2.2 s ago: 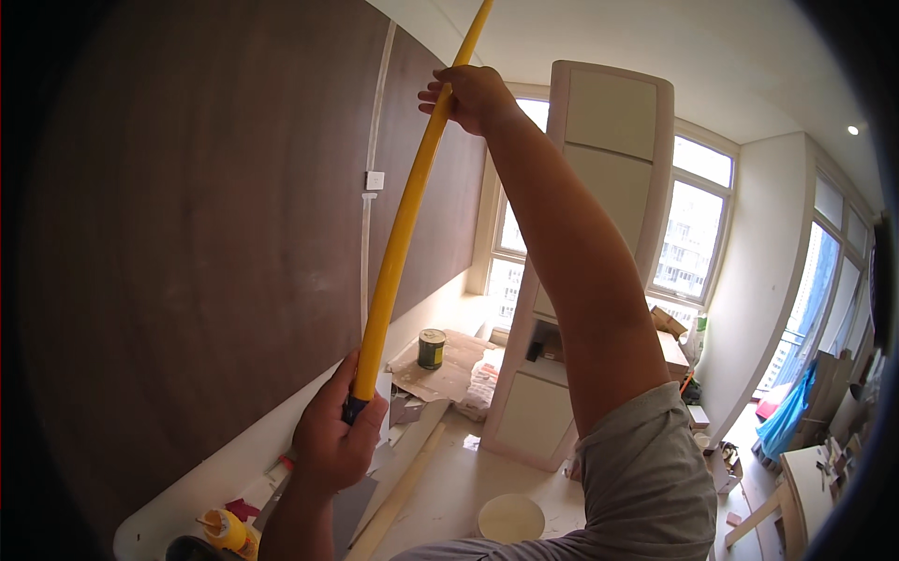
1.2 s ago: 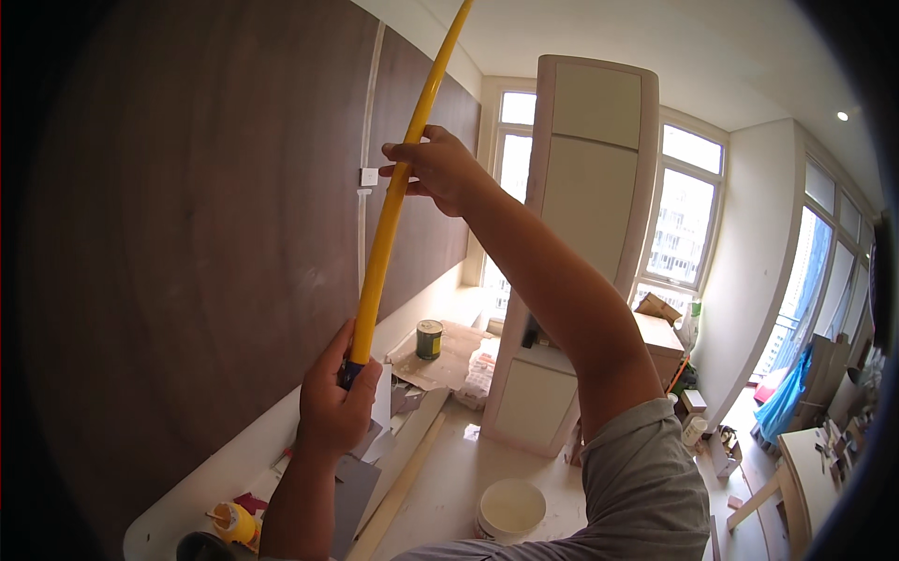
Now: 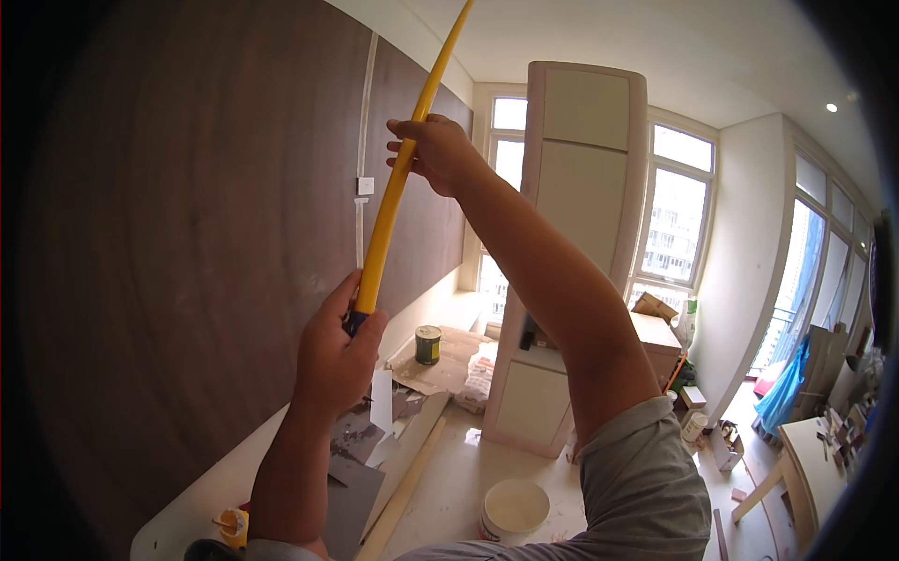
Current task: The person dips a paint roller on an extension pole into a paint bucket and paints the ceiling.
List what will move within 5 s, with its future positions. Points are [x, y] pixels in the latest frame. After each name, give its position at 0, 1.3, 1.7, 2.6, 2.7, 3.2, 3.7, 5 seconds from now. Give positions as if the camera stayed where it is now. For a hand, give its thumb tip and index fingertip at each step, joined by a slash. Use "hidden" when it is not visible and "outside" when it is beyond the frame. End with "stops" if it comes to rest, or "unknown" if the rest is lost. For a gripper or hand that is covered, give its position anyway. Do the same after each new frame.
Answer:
paint roller on yellow extension pole: [405, 160] [310, 247] [359, 181] [370, 185] [350, 201] [313, 268] [449, 234] [479, 172]
left hand: [376, 310]/[364, 270] [308, 480]/[277, 426] [332, 355]/[314, 303] [346, 349]/[330, 307] [330, 388]/[312, 343] [309, 519]/[280, 476] [398, 476]/[376, 422] [465, 294]/[451, 261]
right hand: [389, 119]/[401, 123] [273, 308]/[335, 212] [334, 176]/[380, 146] [344, 188]/[388, 156] [322, 219]/[371, 169] [275, 368]/[332, 252] [406, 296]/[458, 231] [460, 171]/[476, 157]

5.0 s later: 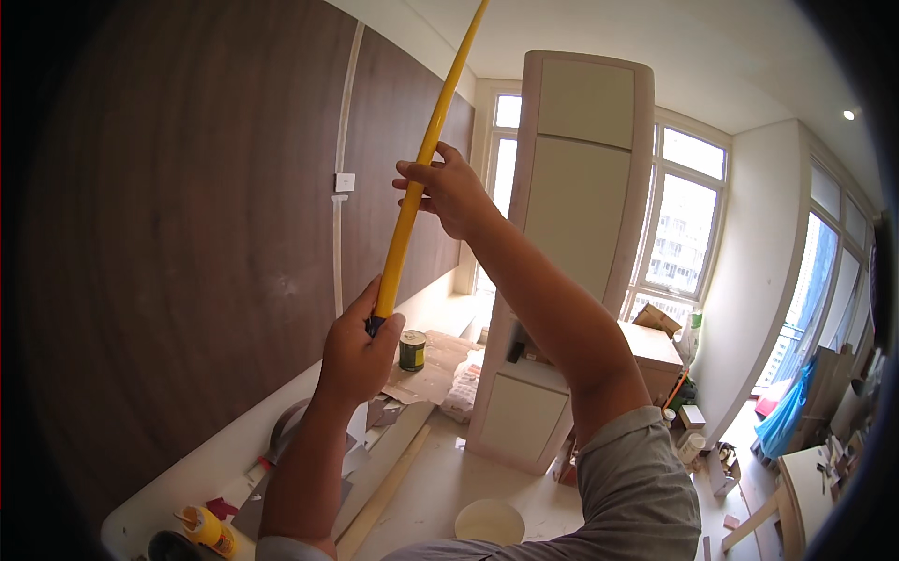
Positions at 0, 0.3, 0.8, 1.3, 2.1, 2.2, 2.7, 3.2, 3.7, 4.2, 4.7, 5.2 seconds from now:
paint roller on yellow extension pole: [423, 163] [439, 167] [416, 197] [409, 205] [401, 247] [351, 263] [175, 213] [219, 141] [184, 252] [287, 178] [255, 273] [309, 201]
left hand: [395, 314]/[385, 273] [416, 311]/[402, 274] [396, 384]/[376, 338] [389, 436]/[366, 388] [352, 527]/[332, 478] [327, 536]/[305, 484] [189, 479]/[177, 423] [183, 384]/[179, 325] [208, 525]/[190, 465] [262, 464]/[244, 389] [283, 554]/[253, 493] [292, 488]/[271, 415]
right hand: [399, 163]/[432, 147] [414, 166]/[444, 150] [391, 212]/[427, 172] [379, 275]/[421, 204] [338, 404]/[401, 282] [296, 403]/[365, 269] [134, 294]/[210, 194] [174, 189]/[256, 137] [145, 357]/[229, 225] [234, 206]/[339, 142] [205, 397]/[303, 235] [252, 243]/[350, 159]

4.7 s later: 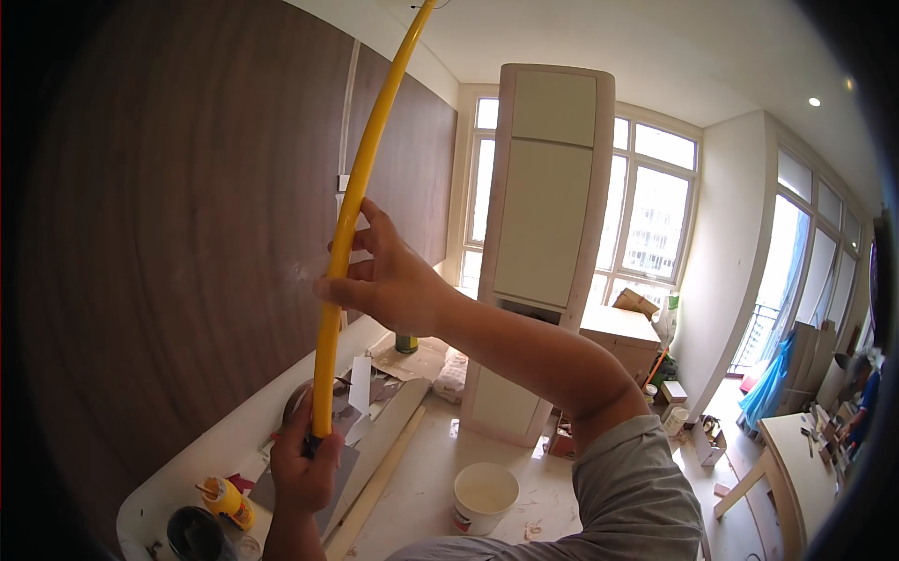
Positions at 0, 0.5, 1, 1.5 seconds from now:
paint roller on yellow extension pole: [347, 220] [373, 185] [395, 181] [378, 208]
left hand: [334, 427]/[314, 381] [351, 361]/[336, 318] [371, 346]/[353, 306] [361, 397]/[341, 352]
right hand: [320, 280]/[367, 204] [344, 205]/[386, 164] [368, 188]/[412, 155] [351, 240]/[399, 182]

